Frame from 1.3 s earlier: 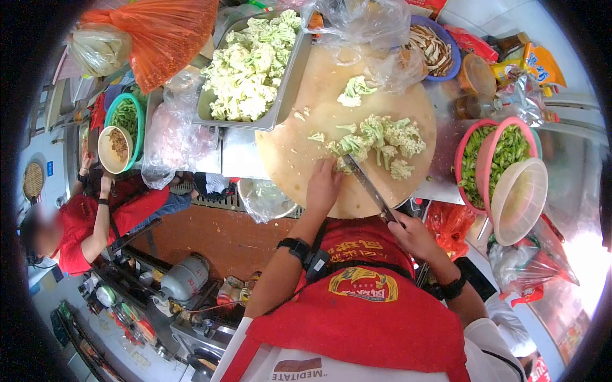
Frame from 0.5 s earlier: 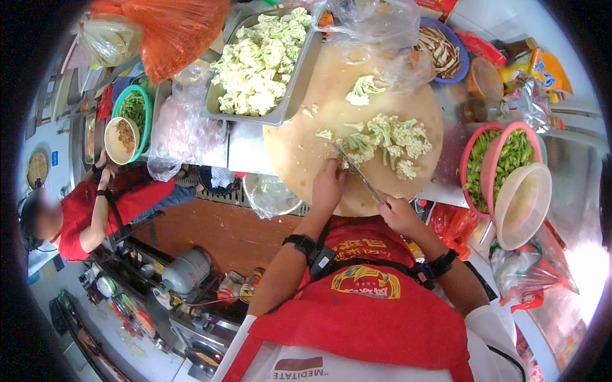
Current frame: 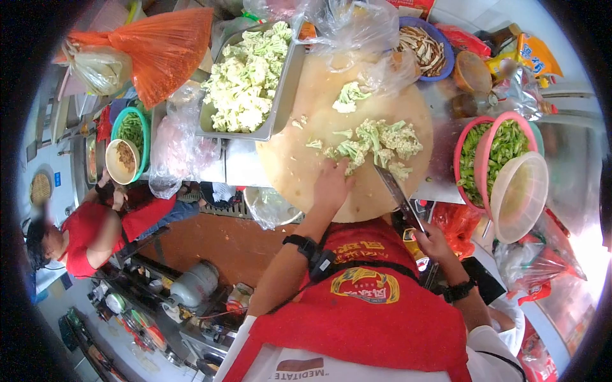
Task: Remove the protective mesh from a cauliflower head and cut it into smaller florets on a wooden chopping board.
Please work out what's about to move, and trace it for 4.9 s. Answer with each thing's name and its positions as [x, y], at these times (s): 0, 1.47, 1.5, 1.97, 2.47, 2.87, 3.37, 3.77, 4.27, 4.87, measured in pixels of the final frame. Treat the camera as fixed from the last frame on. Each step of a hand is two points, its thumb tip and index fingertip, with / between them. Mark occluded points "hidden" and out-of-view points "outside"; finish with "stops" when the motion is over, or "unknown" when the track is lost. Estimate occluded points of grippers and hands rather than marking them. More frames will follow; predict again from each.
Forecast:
steel cleaver: [398, 197] [393, 200] [395, 201] [394, 201] [392, 188] [365, 190] [369, 198] [367, 192] [392, 204] [387, 196]
long-stemmed cauliflower floret: hidden hidden hidden [354, 114] [337, 162] [339, 169] [346, 162] [347, 161] [353, 160] [362, 160]
left hand: [349, 179]/[347, 161] [366, 142]/[371, 130] [369, 142]/[374, 130] [334, 123]/[334, 109] [322, 183]/[324, 174] [328, 183]/[325, 176] [342, 182]/[337, 181] [337, 184]/[333, 181] [320, 179]/[321, 164] [356, 168]/[354, 154]
right hand: [417, 234]/[412, 217] [412, 234]/[408, 216] [412, 235]/[408, 216] [406, 238]/[403, 220] [408, 233]/[404, 214] [388, 227]/[383, 210] [389, 232]/[386, 214] [391, 226]/[386, 207] [412, 240]/[406, 224] [401, 229]/[399, 211]

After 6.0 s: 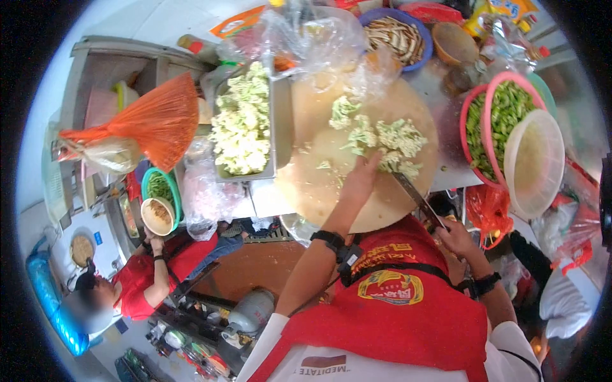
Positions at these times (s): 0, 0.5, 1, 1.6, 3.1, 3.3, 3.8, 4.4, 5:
steel cleaver: [416, 197] [415, 197] [410, 193] [422, 212] [359, 207] [364, 201] [355, 210] [368, 201] [406, 198]
round cauliflower floret: hidden hidden hidden hidden [329, 185] [334, 180] [335, 182] [348, 164] [360, 159]
left hand: [373, 174]/[377, 158] [344, 169]/[344, 153] [228, 99]/[221, 92] [422, 151]/[424, 134] [331, 205]/[326, 201] [335, 202]/[329, 199] [336, 201]/[330, 199] [301, 221]/[292, 218] [353, 167]/[349, 154]
right hand: [438, 230]/[433, 215] [439, 226]/[433, 220] [436, 229]/[431, 216] [448, 245]/[442, 229] [393, 234]/[385, 220] [395, 231]/[388, 217] [381, 235]/[379, 221] [402, 225]/[394, 211] [431, 234]/[424, 219]

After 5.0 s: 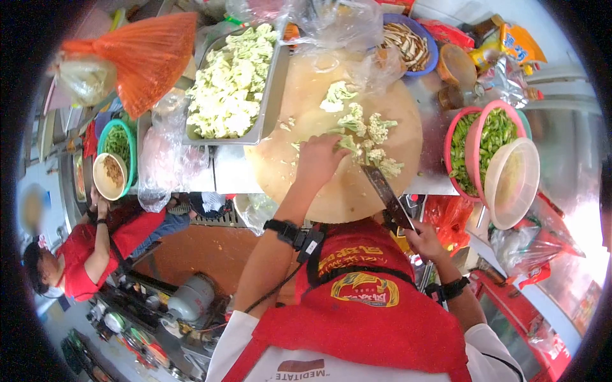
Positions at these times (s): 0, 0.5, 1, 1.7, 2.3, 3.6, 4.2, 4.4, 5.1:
steel cleaver: [385, 194] [375, 185] [357, 188] [407, 193] [405, 189] [405, 182] [363, 192] [363, 191] [394, 185]
round cauliflower floret: [349, 145] [346, 168] [345, 165] hidden hidden hidden hidden hidden hidden
left hand: [342, 152]/[339, 137] [338, 168]/[336, 168] [335, 171]/[335, 171] [354, 163]/[345, 141] [237, 48]/[235, 32] [344, 162]/[345, 163] [341, 180]/[334, 179] [333, 190]/[327, 188] [351, 170]/[351, 157]
right hand: [406, 232]/[400, 217] [398, 227]/[392, 210] [377, 221]/[374, 206] [417, 231]/[413, 224] [416, 228]/[412, 219] [416, 223]/[412, 212] [389, 227]/[384, 208] [390, 223]/[384, 205] [410, 226]/[404, 212]

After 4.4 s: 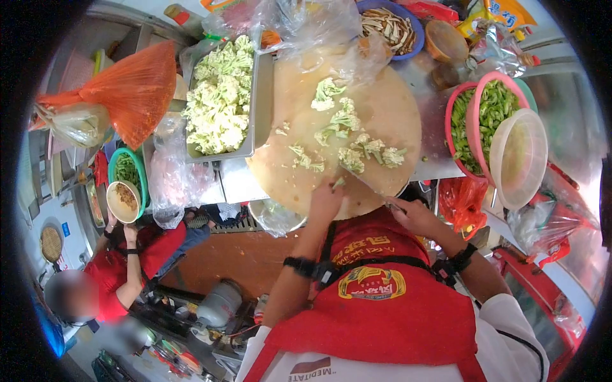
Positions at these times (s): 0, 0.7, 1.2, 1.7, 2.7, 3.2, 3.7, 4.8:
steel cleaver: [365, 185] [395, 176] [372, 178] [407, 179] [416, 167] [432, 170] [419, 172] [366, 193]
slender cauliflower floret: hidden hidden hidden hidden hidden [406, 153] [352, 157] [324, 181]
left hand: [336, 187]/[330, 186] [349, 166]/[348, 152] [349, 169]/[341, 158] [358, 168]/[357, 147] [219, 71]/[204, 61] [396, 155]/[398, 143] [348, 167]/[345, 152] [330, 191]/[317, 178]
right hand: [396, 214]/[388, 197] [415, 216]/[408, 202] [395, 210]/[391, 194] [425, 216]/[419, 201] [431, 209]/[428, 212] [439, 212]/[433, 209] [428, 216]/[421, 207] [400, 219]/[390, 204]

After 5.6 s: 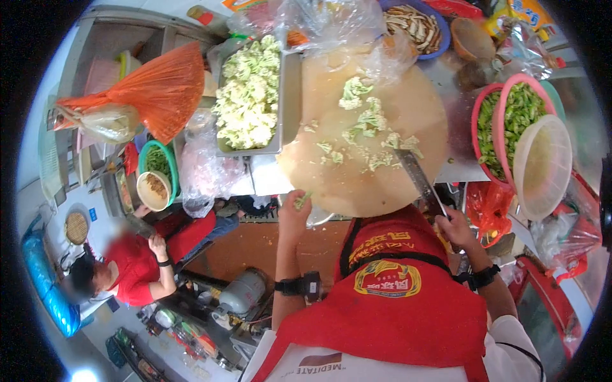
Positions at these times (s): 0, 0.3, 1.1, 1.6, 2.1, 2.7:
steel cleaver: [421, 181] [416, 176] [433, 178] [446, 179] [422, 180] [373, 189]
branched cauliflower floret: [371, 117] [371, 117] [371, 117] [375, 116] [344, 160] [343, 181]
left hand: [310, 201]/[303, 195] [265, 210]/[261, 210] [265, 71]/[260, 69] [380, 126]/[376, 105] [339, 158]/[342, 174] [347, 186]/[334, 173]
right hand: [438, 218]/[433, 208] [434, 211]/[429, 203] [448, 219]/[445, 208] [455, 222]/[452, 207] [440, 223]/[437, 204] [407, 214]/[397, 201]

